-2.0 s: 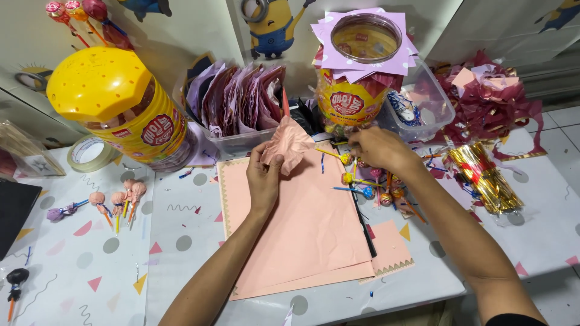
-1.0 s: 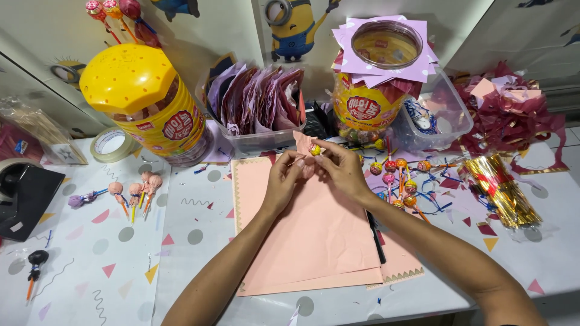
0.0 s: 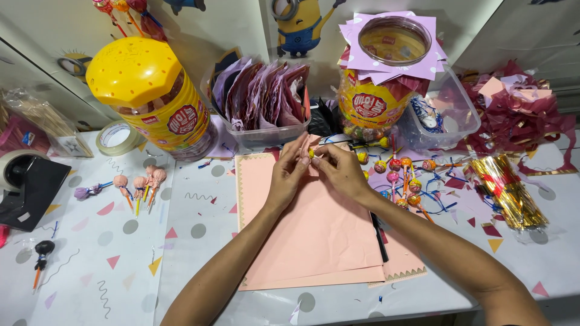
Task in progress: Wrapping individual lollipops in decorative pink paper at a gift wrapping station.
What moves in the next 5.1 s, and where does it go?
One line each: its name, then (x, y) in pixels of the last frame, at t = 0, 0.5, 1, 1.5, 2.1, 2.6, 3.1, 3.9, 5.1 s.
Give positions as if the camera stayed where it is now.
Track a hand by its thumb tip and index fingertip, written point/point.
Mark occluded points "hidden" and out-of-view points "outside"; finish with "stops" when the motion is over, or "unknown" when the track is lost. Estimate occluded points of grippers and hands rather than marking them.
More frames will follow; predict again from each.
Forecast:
crumpled pink paper square: (308, 147) (312, 149) (311, 152) (312, 154) (301, 147) (308, 150) (292, 144) (305, 156) (306, 158)
left hand: (308, 159)/(305, 133) (305, 155)/(300, 132) (311, 156)/(314, 150) (304, 156)/(308, 134) (289, 149)/(299, 134) (310, 157)/(306, 144) (281, 144)/(292, 156) (308, 152)/(309, 143) (311, 156)/(302, 137)
right hand: (313, 157)/(312, 152) (318, 154)/(314, 149) (317, 155)/(312, 150) (316, 156)/(313, 154) (314, 156)/(312, 154) (316, 155)/(313, 151) (308, 161)/(308, 155) (311, 156)/(308, 155) (317, 161)/(319, 142)

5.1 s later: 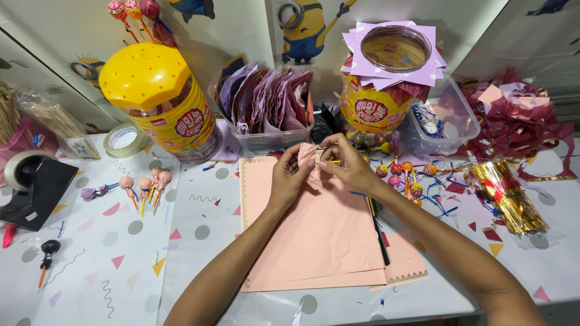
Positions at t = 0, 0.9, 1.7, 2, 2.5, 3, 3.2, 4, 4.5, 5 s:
crumpled pink paper square: (309, 161) (316, 162) (321, 150) (323, 166) (314, 168) (310, 181) (293, 170) (317, 166) (316, 165) (321, 163)
yellow lollipop with yellow stick: (309, 161) (315, 162) (320, 152) (321, 165) (312, 171) (310, 181) (293, 170) (317, 166) (316, 164) (321, 163)
left hand: (315, 160)/(306, 141) (322, 169)/(302, 138) (303, 156)/(306, 143) (323, 174)/(322, 156) (328, 175)/(319, 184) (335, 177)/(326, 185) (318, 161)/(306, 173) (322, 173)/(319, 156) (312, 161)/(310, 156) (317, 166)/(315, 160)
right hand: (320, 165)/(322, 146) (318, 167)/(320, 164) (325, 152)/(327, 154) (320, 162)/(323, 163) (308, 179)/(312, 182) (309, 181)/(316, 184) (313, 170)/(311, 162) (325, 165)/(325, 159) (319, 162)/(318, 155) (320, 163)/(319, 155)

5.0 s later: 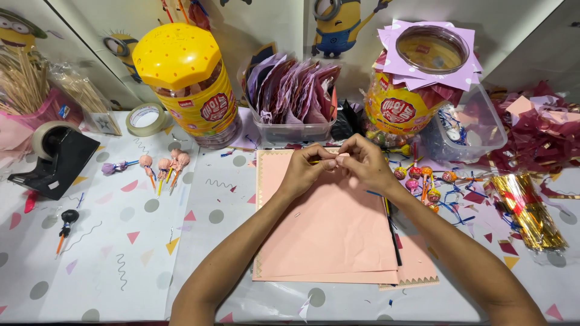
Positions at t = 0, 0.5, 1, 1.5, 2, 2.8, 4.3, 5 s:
crumpled pink paper square: (342, 160) (336, 156) (330, 152) (318, 145) (328, 150) (327, 148) (350, 173) (338, 161)
yellow lollipop with yellow stick: (342, 160) (336, 156) (331, 153) (318, 145) (329, 150) (328, 148) (350, 173) (339, 161)
left hand: (337, 163)/(335, 156) (322, 155)/(324, 152) (324, 149)/(325, 146) (313, 147)/(312, 144) (324, 149)/(322, 145) (323, 148)/(321, 146) (351, 179)/(350, 174) (330, 161)/(330, 165)
right hand: (340, 160)/(339, 152) (322, 119)/(324, 97) (326, 109)/(321, 94) (335, 119)/(327, 119) (356, 141)/(349, 135) (322, 114)/(309, 106) (355, 170)/(355, 169) (452, 136)/(439, 127)

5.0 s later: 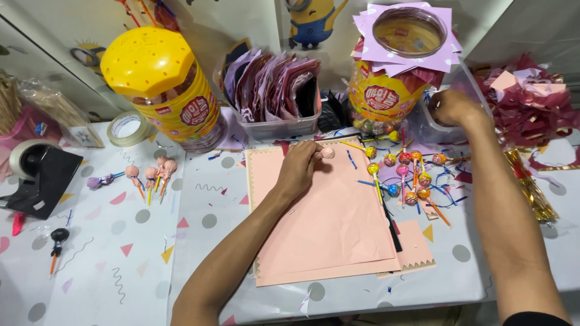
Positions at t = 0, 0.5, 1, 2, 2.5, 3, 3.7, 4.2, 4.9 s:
crumpled pink paper square: (326, 153) (322, 151) (314, 142) (322, 143) (321, 143) (325, 138) (324, 129) (329, 169) (322, 152)
yellow lollipop with yellow stick: (327, 153) (323, 151) (315, 142) (322, 142) (321, 143) (325, 138) (324, 129) (330, 169) (322, 151)
thin twist tie: hidden (468, 83) (334, 133) (311, 144) (311, 143) (321, 148) (320, 140) (321, 161) (318, 160)
left hand: (318, 153)/(319, 158) (316, 150)/(320, 153) (310, 143)/(316, 140) (314, 144)/(316, 138) (316, 146)/(317, 139) (318, 147)/(321, 145) (321, 144)/(317, 131) (311, 155)/(313, 160) (319, 158)/(316, 158)
right hand: (440, 116)/(427, 108) (474, 73)/(469, 66) (346, 133)/(333, 125) (320, 147)/(321, 139) (321, 146)/(322, 142) (322, 146)/(321, 147) (326, 138)/(324, 143) (331, 158)/(330, 161) (326, 156)/(328, 163)

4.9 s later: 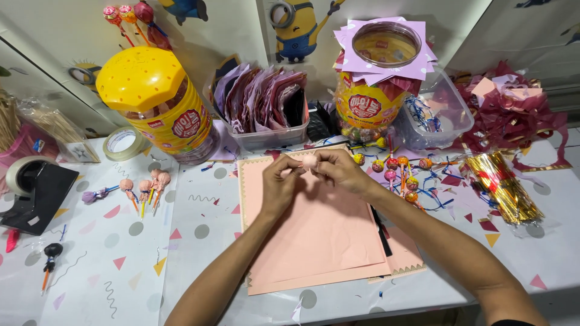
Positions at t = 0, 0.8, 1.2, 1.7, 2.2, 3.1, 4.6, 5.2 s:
crumpled pink paper square: (309, 161) (169, 186) (173, 175) stops
yellow lollipop with yellow stick: (309, 160) (169, 186) (173, 175) stops
yellow lollipop with yellow stick: (359, 158) (359, 157) (342, 172) (332, 193) (352, 170) (306, 154) (304, 163) (309, 163)
smooth pink paper square: hidden hidden hidden (306, 84) (307, 72) (295, 148) (294, 163) (301, 162)
left hand: (306, 167)/(304, 167) (172, 196)/(157, 181) (277, 160)/(282, 152) (300, 106)/(306, 92) (297, 84)/(296, 79) (280, 164)/(295, 148) (290, 162)/(286, 148) (300, 166)/(296, 155)
right hand: (313, 165)/(316, 172) (357, 162)/(361, 152) (338, 181)/(338, 166) (329, 201)/(325, 189) (345, 178)/(343, 164) (309, 161)/(310, 151) (310, 161)/(306, 159) (317, 156)/(312, 157)

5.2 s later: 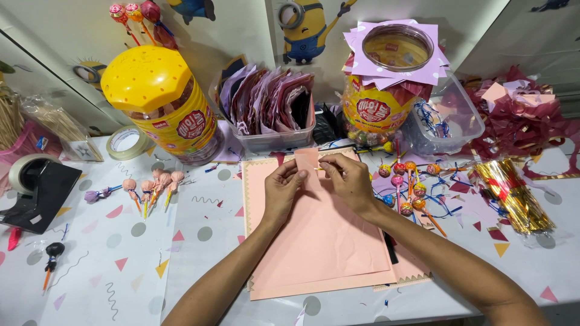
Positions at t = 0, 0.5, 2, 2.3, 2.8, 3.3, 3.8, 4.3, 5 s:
yellow lollipop with yellow stick: (315, 168) (313, 174) (312, 175) (310, 176) (307, 179) (308, 172) (316, 167) (324, 162) (317, 162)
smooth pink paper square: (307, 167) (305, 173) (314, 176) (323, 168) (307, 178) (308, 172) (320, 166) (324, 162) (317, 162)
left hand: (306, 171)/(302, 158) (306, 172)/(294, 154) (315, 186)/(316, 152) (332, 183)/(321, 186) (331, 170)/(317, 181) (317, 177)/(311, 161) (322, 172)/(329, 160) (317, 163)/(318, 164) (313, 164)/(310, 158)
right hand: (324, 161)/(318, 162) (317, 168)/(314, 160) (314, 175)/(315, 178) (312, 181)/(317, 185) (309, 184)/(310, 182) (309, 177)/(310, 171) (322, 164)/(319, 157) (322, 161)/(323, 153) (315, 165)/(313, 151)

